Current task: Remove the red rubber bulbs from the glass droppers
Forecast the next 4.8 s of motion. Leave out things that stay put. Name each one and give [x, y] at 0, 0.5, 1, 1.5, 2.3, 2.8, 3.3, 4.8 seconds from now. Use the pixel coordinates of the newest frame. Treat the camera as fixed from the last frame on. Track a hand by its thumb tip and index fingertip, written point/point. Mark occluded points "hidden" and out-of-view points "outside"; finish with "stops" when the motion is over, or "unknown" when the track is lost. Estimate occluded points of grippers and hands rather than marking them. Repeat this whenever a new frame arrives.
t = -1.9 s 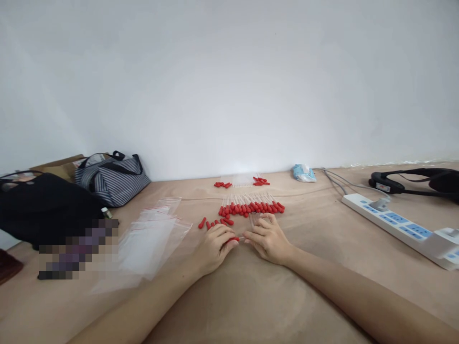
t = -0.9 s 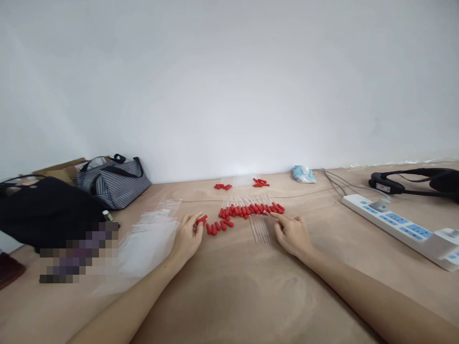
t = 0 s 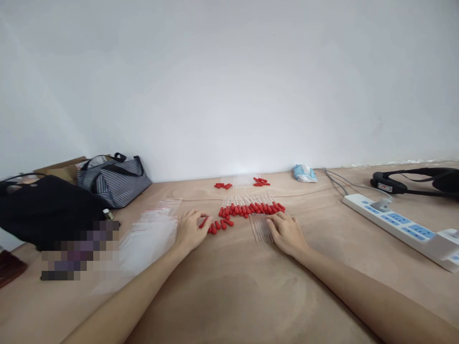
red rubber bulb: hidden hidden [218, 231] [231, 238] [235, 247] [222, 240] [201, 216] hidden
glass dropper tube: hidden hidden [236, 224] [247, 237] [247, 246] [258, 237] [262, 217] hidden
left hand: [211, 218]/[209, 219] [223, 208]/[218, 214] [222, 231]/[221, 233] [234, 242]/[236, 239] [235, 246]/[236, 252] [224, 240]/[227, 245] [203, 218]/[203, 213] [254, 211]/[254, 205]
right hand: [269, 221]/[266, 223] [270, 219]/[267, 224] [260, 231]/[260, 208] [246, 238]/[240, 234] [249, 246]/[248, 246] [260, 237]/[258, 238] [268, 223]/[262, 221] [265, 217]/[266, 227]

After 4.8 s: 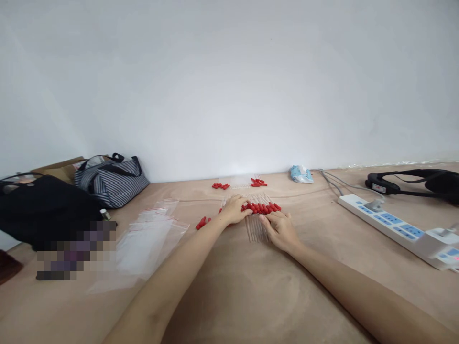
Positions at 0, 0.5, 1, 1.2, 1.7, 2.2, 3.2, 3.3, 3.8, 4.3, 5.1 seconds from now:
red rubber bulb: [244, 206] [242, 202] [225, 233] [227, 236] [229, 241] [231, 245] [217, 240] [218, 237] [206, 215] [199, 221] hidden
glass dropper tube: hidden hidden [236, 231] [237, 238] [234, 241] [234, 245] [247, 234] [248, 233] [242, 226] [228, 233] [228, 233]
left hand: [251, 212]/[251, 205] [244, 205]/[247, 203] [222, 239]/[223, 233] [223, 241]/[227, 236] [231, 242]/[235, 241] [229, 246]/[230, 252] [217, 240]/[220, 247] [214, 236]/[218, 238] [207, 219]/[205, 215] [208, 216]/[207, 220] [223, 206]/[220, 216]
right hand: [261, 217]/[262, 227] [265, 216]/[265, 225] [250, 236]/[243, 224] [247, 238]/[242, 233] [246, 239]/[243, 239] [248, 242]/[247, 244] [257, 236]/[255, 238] [258, 233]/[254, 232] [250, 226]/[246, 226] [241, 239]/[241, 231] [263, 221]/[262, 227]

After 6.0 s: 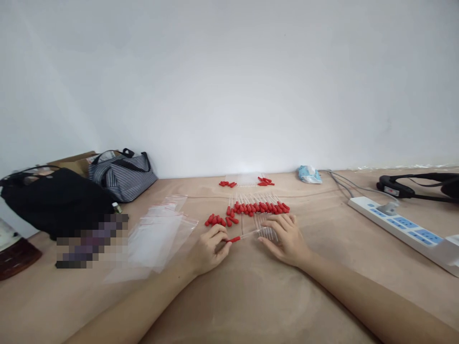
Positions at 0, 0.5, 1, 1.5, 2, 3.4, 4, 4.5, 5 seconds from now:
red rubber bulb: [233, 240] [240, 243] [243, 247] [227, 237] [209, 207] hidden hidden hidden hidden
glass dropper tube: [250, 233] [253, 241] [254, 247] [259, 234] [251, 219] hidden hidden hidden hidden
red rubber bulb: hidden hidden hidden hidden hidden [231, 223] [241, 237] [240, 242] [231, 237]
glass dropper tube: hidden hidden hidden hidden hidden [247, 220] [252, 238] [251, 243] [266, 232]
left hand: [228, 241]/[230, 244] [244, 247]/[247, 239] [243, 248]/[241, 254] [227, 238]/[231, 239] [210, 210]/[210, 204] [230, 224]/[230, 226] [240, 242]/[243, 234] [240, 243]/[237, 249] [227, 236]/[231, 237]
right hand: [260, 238]/[261, 228] [251, 242]/[247, 239] [254, 247]/[251, 247] [262, 235]/[257, 233] [256, 224]/[250, 223] [263, 228]/[263, 209] [250, 240]/[244, 235] [253, 244]/[246, 242] [267, 233]/[261, 230]

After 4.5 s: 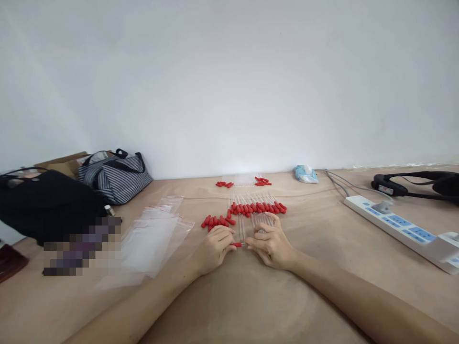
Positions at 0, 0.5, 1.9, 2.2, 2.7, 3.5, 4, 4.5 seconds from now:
red rubber bulb: [236, 246] [227, 241] [226, 195] stops
glass dropper tube: [248, 246] [263, 233] hidden hidden hidden hidden hidden hidden
red rubber bulb: hidden hidden hidden [235, 210] [223, 222] [236, 242] [216, 225] [208, 210]
glass dropper tube: hidden hidden hidden hidden [242, 212] [249, 242] [261, 217] hidden
left hand: [236, 246]/[233, 252] [223, 239]/[228, 239] [229, 216]/[229, 213] [241, 211]/[240, 210] [222, 226]/[223, 222] [239, 244]/[241, 244] [212, 226]/[218, 223] [217, 209]/[214, 210]
right hand: [250, 246]/[243, 245] [264, 234]/[258, 232] [265, 230]/[263, 231] [264, 230]/[262, 232] [261, 232]/[256, 217] [247, 245]/[243, 243] [270, 225]/[261, 220] [247, 232]/[250, 228]

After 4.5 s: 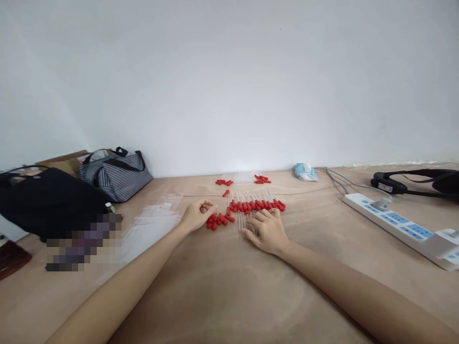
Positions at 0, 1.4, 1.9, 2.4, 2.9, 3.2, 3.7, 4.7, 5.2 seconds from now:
red rubber bulb: [226, 193] [198, 208] [196, 219] [196, 219] [196, 219] [196, 219] [196, 219] hidden hidden
red rubber bulb: hidden hidden [232, 203] [227, 227] [233, 238] [235, 241] [233, 240] [194, 217] hidden
glass dropper tube: hidden hidden hidden [242, 220] [246, 237] [246, 241] [245, 239] hidden hidden
left hand: [216, 206]/[213, 207] [207, 210]/[205, 213] [235, 201]/[230, 206] [224, 230]/[224, 232] [235, 241]/[239, 235] [237, 243]/[239, 243] [234, 240]/[237, 246] [202, 214]/[203, 216] [220, 201]/[219, 207]
right hand: [245, 229]/[248, 225] [247, 234]/[249, 226] [249, 235]/[250, 228] [248, 234]/[246, 213] [245, 237]/[241, 234] [248, 241]/[244, 239] [249, 239]/[246, 238] [244, 234]/[247, 226] [245, 236]/[247, 224]

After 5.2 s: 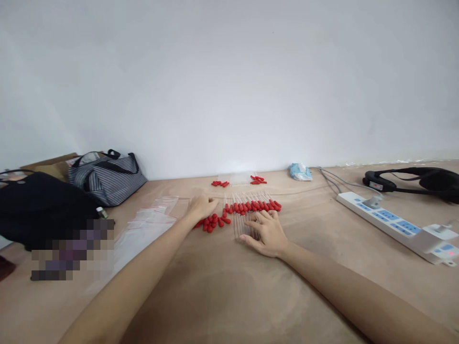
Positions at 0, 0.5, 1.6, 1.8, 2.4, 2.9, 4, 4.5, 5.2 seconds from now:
red rubber bulb: hidden [226, 207] [228, 235] [230, 239] [229, 244] [206, 219] [190, 217] hidden hidden
glass dropper tube: hidden hidden [241, 235] [241, 239] [240, 243] [250, 227] hidden hidden hidden
glass dropper with red bulb: hidden hidden hidden hidden hidden hidden [228, 205] [224, 203] [219, 199]
left hand: [217, 202]/[215, 209] [230, 208]/[226, 213] [229, 237]/[234, 235] [230, 241]/[232, 241] [228, 242]/[229, 251] [202, 222]/[207, 217] [198, 211]/[198, 214] unknown
right hand: [241, 238]/[244, 225] [245, 231]/[247, 226] [242, 236]/[238, 232] [245, 240]/[241, 239] [246, 244]/[244, 243] [250, 228]/[250, 231] [233, 223]/[237, 223] [258, 228]/[260, 232] [257, 227]/[254, 220]

